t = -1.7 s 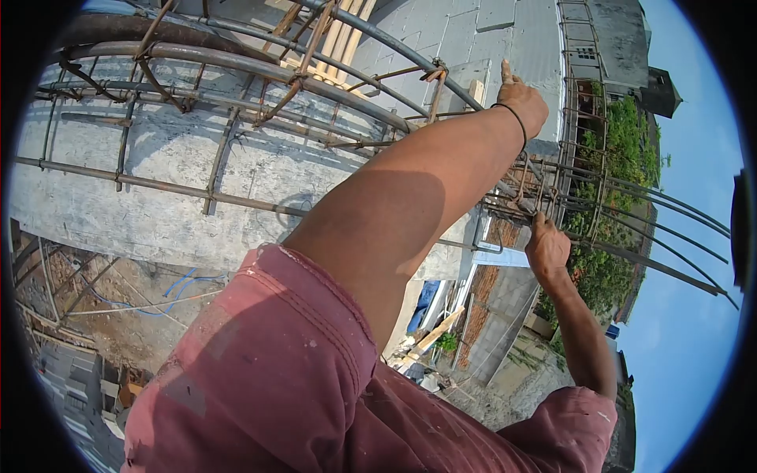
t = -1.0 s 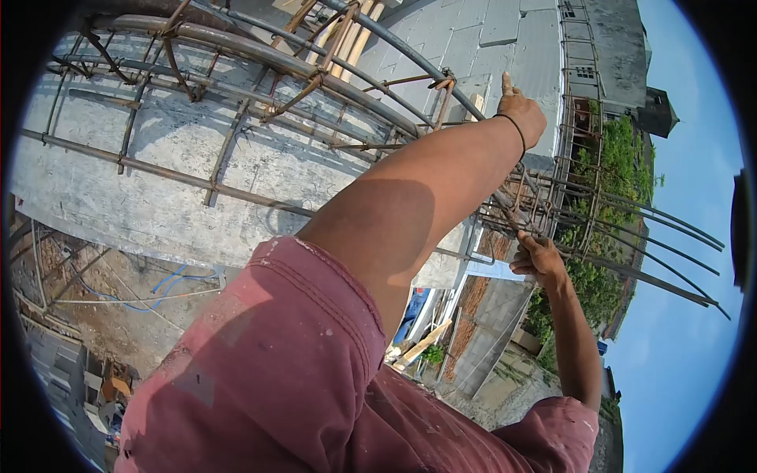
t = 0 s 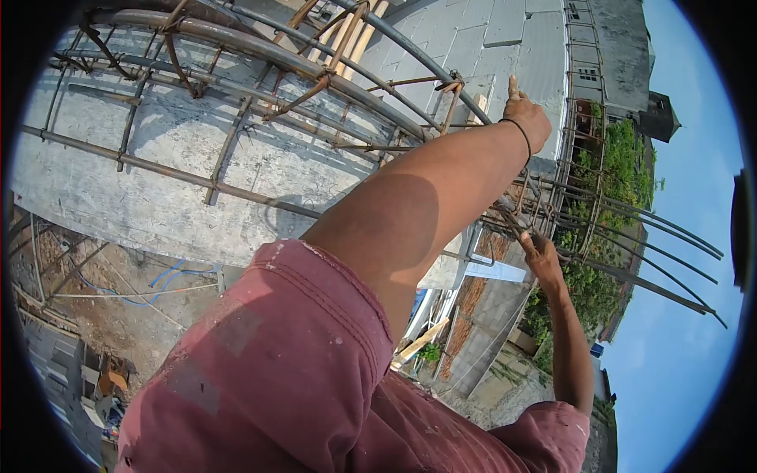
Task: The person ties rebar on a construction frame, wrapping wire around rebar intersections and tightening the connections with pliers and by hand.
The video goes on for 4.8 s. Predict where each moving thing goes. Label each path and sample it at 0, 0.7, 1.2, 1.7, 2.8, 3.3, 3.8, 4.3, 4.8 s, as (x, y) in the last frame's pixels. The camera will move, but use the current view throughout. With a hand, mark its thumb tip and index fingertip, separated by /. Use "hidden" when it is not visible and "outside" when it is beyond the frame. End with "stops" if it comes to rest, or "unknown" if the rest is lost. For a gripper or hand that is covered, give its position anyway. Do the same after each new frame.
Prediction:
metal pincer pliers: (513, 222) (518, 224) (518, 229) (521, 225) (521, 228) (525, 233) (520, 237) (525, 235) (527, 230)
right hand: (522, 237)/(528, 247) (531, 233)/(530, 238) (532, 237)/(532, 241) (534, 235)/(534, 237) (533, 238)/(535, 244) (526, 244)/(531, 249) (526, 244)/(522, 251) (522, 246)/(529, 252) (534, 251)/(536, 248)

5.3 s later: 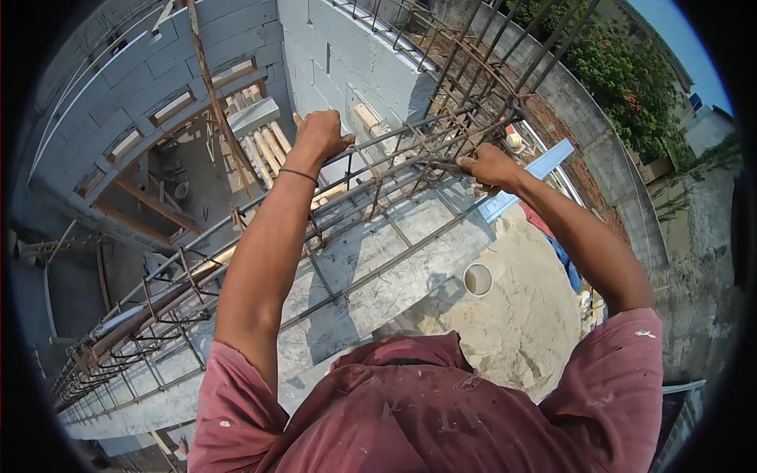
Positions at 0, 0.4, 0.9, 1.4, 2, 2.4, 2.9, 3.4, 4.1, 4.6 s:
metal pincer pliers: (451, 167) (452, 152) (433, 154) (445, 157) (440, 161) (437, 153) (434, 171) (428, 164) (435, 159) (431, 170)
left hand: (351, 138)/(334, 129) (351, 141)/(333, 132) (351, 140)/(333, 131) (355, 141)/(337, 129) (356, 141)/(338, 131) (356, 142)/(339, 132) (348, 141)/(342, 133) (347, 137)/(351, 122) (352, 128)/(351, 114) (345, 135)/(347, 121)
right hand: (457, 162)/(476, 173) (461, 167)/(463, 169) (455, 160)/(454, 155) (454, 163)/(474, 165) (449, 164)/(466, 172) (455, 153)/(460, 153) (438, 164)/(445, 175) (436, 159)/(443, 158) (447, 154)/(446, 155) (443, 166)/(447, 164)

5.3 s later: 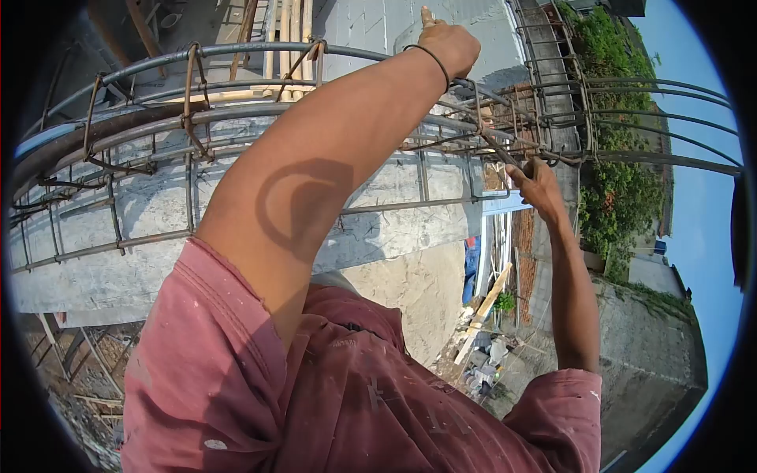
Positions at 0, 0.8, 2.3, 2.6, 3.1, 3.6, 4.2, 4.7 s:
metal pincer pliers: (506, 156) (517, 154) (407, 253) (414, 311) (467, 287) (469, 269) (419, 241) (458, 235)
thin tie wire: hidden hidden hidden (374, 178) (415, 212) (415, 214) (420, 235) (453, 251)
left hand: (453, 67)/(455, 56) (455, 72)/(445, 51) (404, 230)/(418, 227) (372, 184)/(370, 180) (407, 218)/(411, 213) (410, 217)/(410, 213) (426, 234)/(418, 224) (449, 258)/(445, 249)
right hand: (509, 170)/(523, 171) (542, 169)/(544, 170) (410, 278)/(394, 290) (430, 334)/(409, 335) (464, 324)/(447, 325) (457, 306)/(445, 306) (431, 263)/(440, 246) (454, 266)/(446, 250)

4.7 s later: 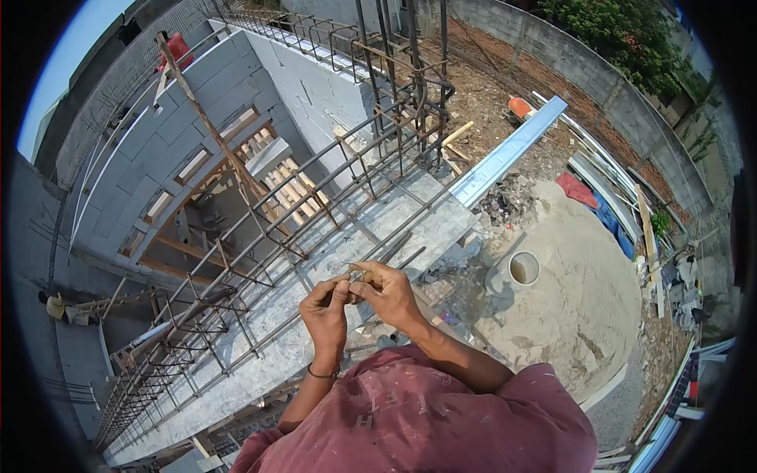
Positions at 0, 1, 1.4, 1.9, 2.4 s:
thin tie wire: (351, 277) (380, 271) (447, 246) (518, 232) (497, 235)
left hand: (345, 284)/(347, 279) (368, 266)/(378, 271) (430, 251)/(435, 249) (382, 118)/(378, 109) (401, 92)/(387, 86)
right hand: (354, 286)/(353, 278) (395, 275)/(389, 270) (463, 245)/(453, 241) (529, 237)/(522, 234) (504, 237)/(500, 231)

